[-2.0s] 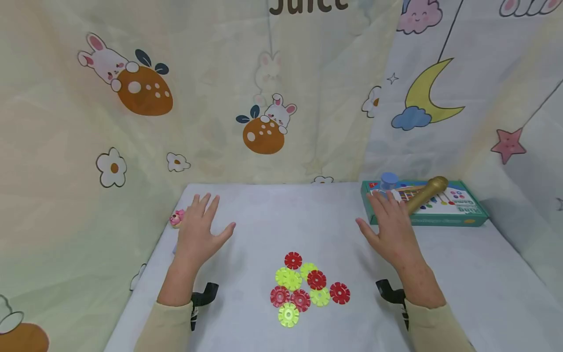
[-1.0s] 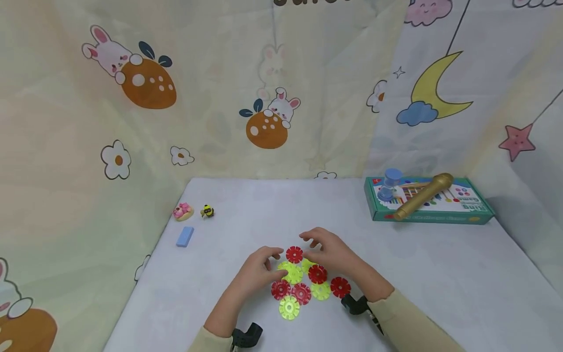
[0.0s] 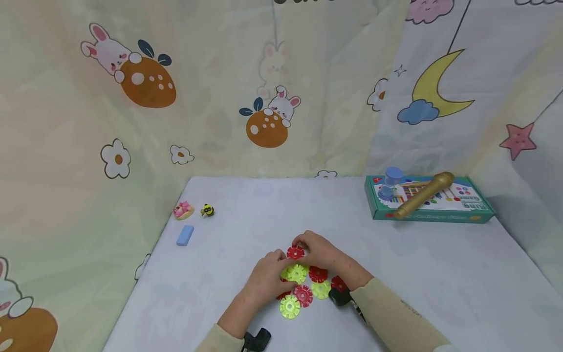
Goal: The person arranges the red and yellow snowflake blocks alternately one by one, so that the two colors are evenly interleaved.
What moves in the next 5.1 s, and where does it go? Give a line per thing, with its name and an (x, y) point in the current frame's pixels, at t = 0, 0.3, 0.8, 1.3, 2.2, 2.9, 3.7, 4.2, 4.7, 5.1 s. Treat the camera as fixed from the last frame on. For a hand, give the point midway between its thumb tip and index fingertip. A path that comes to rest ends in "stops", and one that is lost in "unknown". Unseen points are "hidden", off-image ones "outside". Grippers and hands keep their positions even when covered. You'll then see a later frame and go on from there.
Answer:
yellow snowflake block: (297, 274) (298, 275) (293, 280) (293, 273) (232, 225) stops
red snowflake block: (296, 252) (296, 254) (301, 257) (303, 258) (304, 258) (304, 258) (270, 224) (244, 230) stops
left hand: (300, 277) (301, 279) (297, 285) (297, 275) (234, 227) (230, 229) (229, 228) (230, 229) (230, 229) (234, 226)
right hand: (296, 256) (296, 257) (303, 262) (306, 262) (306, 263) (305, 260) (271, 224) (246, 230) (251, 231) (251, 230)

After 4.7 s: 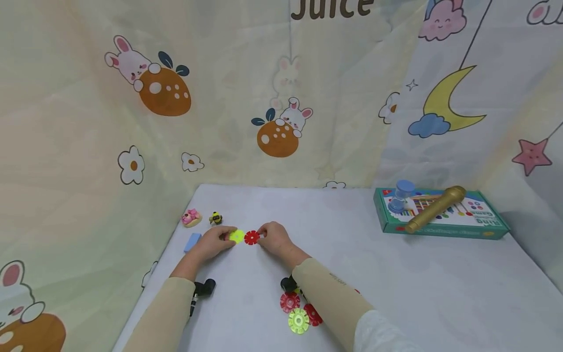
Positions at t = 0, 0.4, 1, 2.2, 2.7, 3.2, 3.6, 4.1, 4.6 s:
yellow snowflake block: (297, 282) (297, 282) (297, 282) (292, 264) (271, 236) stops
left hand: (238, 236) (243, 234) (253, 237) (253, 237) (253, 237) (254, 237) (267, 237) stops
right hand: (259, 239) (259, 238) (274, 241) (291, 263) (272, 236) (272, 238) (273, 239) (281, 249) (285, 305)

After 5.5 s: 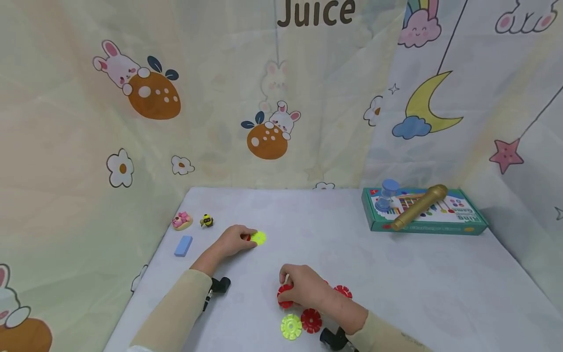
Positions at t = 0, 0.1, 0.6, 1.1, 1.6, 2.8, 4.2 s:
red snowflake block: (285, 295) (281, 282) (276, 236) stops
yellow snowflake block: hidden hidden hidden hidden hidden (311, 278) (290, 237)
left hand: (259, 238) (259, 239) (258, 239) (259, 238) (276, 238) (276, 239) (280, 237)
right hand: (281, 295) (279, 281) (277, 238) (279, 241) (280, 239) (312, 283) (296, 239)

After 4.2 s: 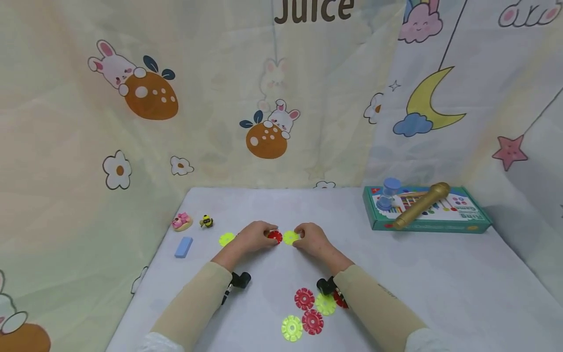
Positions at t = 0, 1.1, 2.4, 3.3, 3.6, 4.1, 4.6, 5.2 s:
red snowflake block: (304, 298) (299, 303) (308, 240) stops
yellow snowflake block: (325, 304) (325, 304) (325, 304) (325, 304) (325, 304) (324, 305) (321, 281) (322, 238)
left hand: (280, 238) (290, 239) (290, 239) (307, 241) stops
right hand: (296, 240) (301, 299) (312, 240) (312, 240) (315, 250) (325, 308) (321, 276) (328, 237)

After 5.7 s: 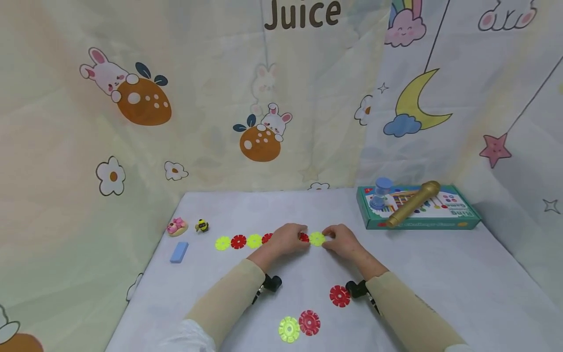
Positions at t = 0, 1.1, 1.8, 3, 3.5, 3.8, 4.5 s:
red snowflake block: (309, 323) hidden (333, 326) (333, 239) stops
yellow snowflake block: (289, 329) (289, 329) (310, 304) stops
left hand: (310, 239) (320, 240) (320, 240) (320, 240) (329, 238) (335, 241) (336, 240)
right hand: (325, 241) (285, 335) (328, 327) (338, 239) (338, 239) (339, 239) (311, 303)

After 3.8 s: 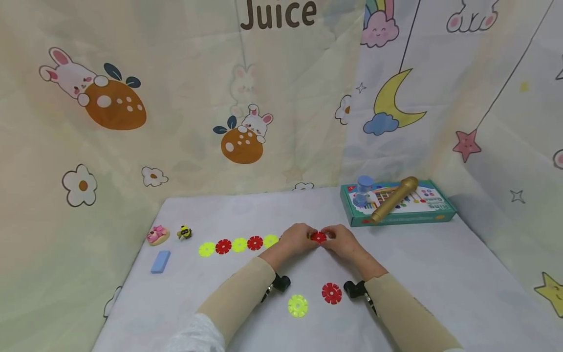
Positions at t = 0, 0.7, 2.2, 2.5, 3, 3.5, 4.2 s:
yellow snowflake block: (298, 305) (298, 305) (335, 238) stops
left hand: (321, 240) (321, 239) (321, 240) (321, 240) (335, 238) stops
right hand: (324, 238) (298, 304) (340, 238) (340, 237) (341, 237) (338, 256) (333, 295)

